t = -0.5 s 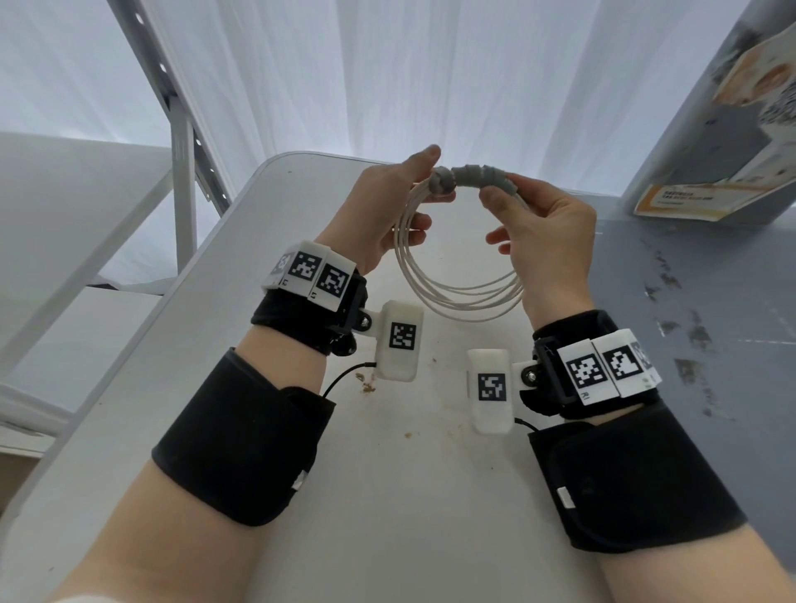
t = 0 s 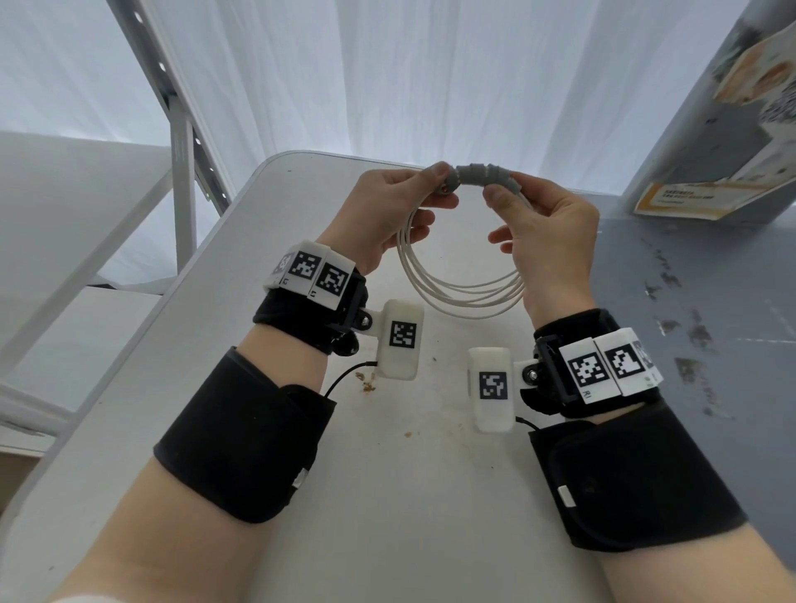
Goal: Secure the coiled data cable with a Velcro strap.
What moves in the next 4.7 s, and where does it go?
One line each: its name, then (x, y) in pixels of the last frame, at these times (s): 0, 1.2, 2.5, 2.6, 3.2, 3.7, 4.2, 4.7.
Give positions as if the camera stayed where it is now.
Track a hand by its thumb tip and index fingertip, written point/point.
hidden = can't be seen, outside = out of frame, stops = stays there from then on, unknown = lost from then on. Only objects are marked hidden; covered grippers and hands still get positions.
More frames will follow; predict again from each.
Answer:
coiled white data cable with grey Velcro strap: (461, 241) (457, 268) (449, 225) (441, 233) (431, 273) (433, 294) (445, 321) (443, 324)
left hand: (444, 163)/(449, 186) (450, 217)/(449, 230) (399, 178)/(419, 213) (415, 183)/(420, 221) (396, 199)/(410, 214) (405, 242)/(405, 264) (420, 249)/(424, 283) (401, 279)/(404, 285)
right hand: (490, 184)/(500, 171) (498, 217)/(498, 189) (461, 223)/(453, 191) (438, 215)/(436, 207) (463, 220)/(450, 220) (471, 264)/(478, 273) (496, 304)/(505, 308) (488, 307)/(509, 305)

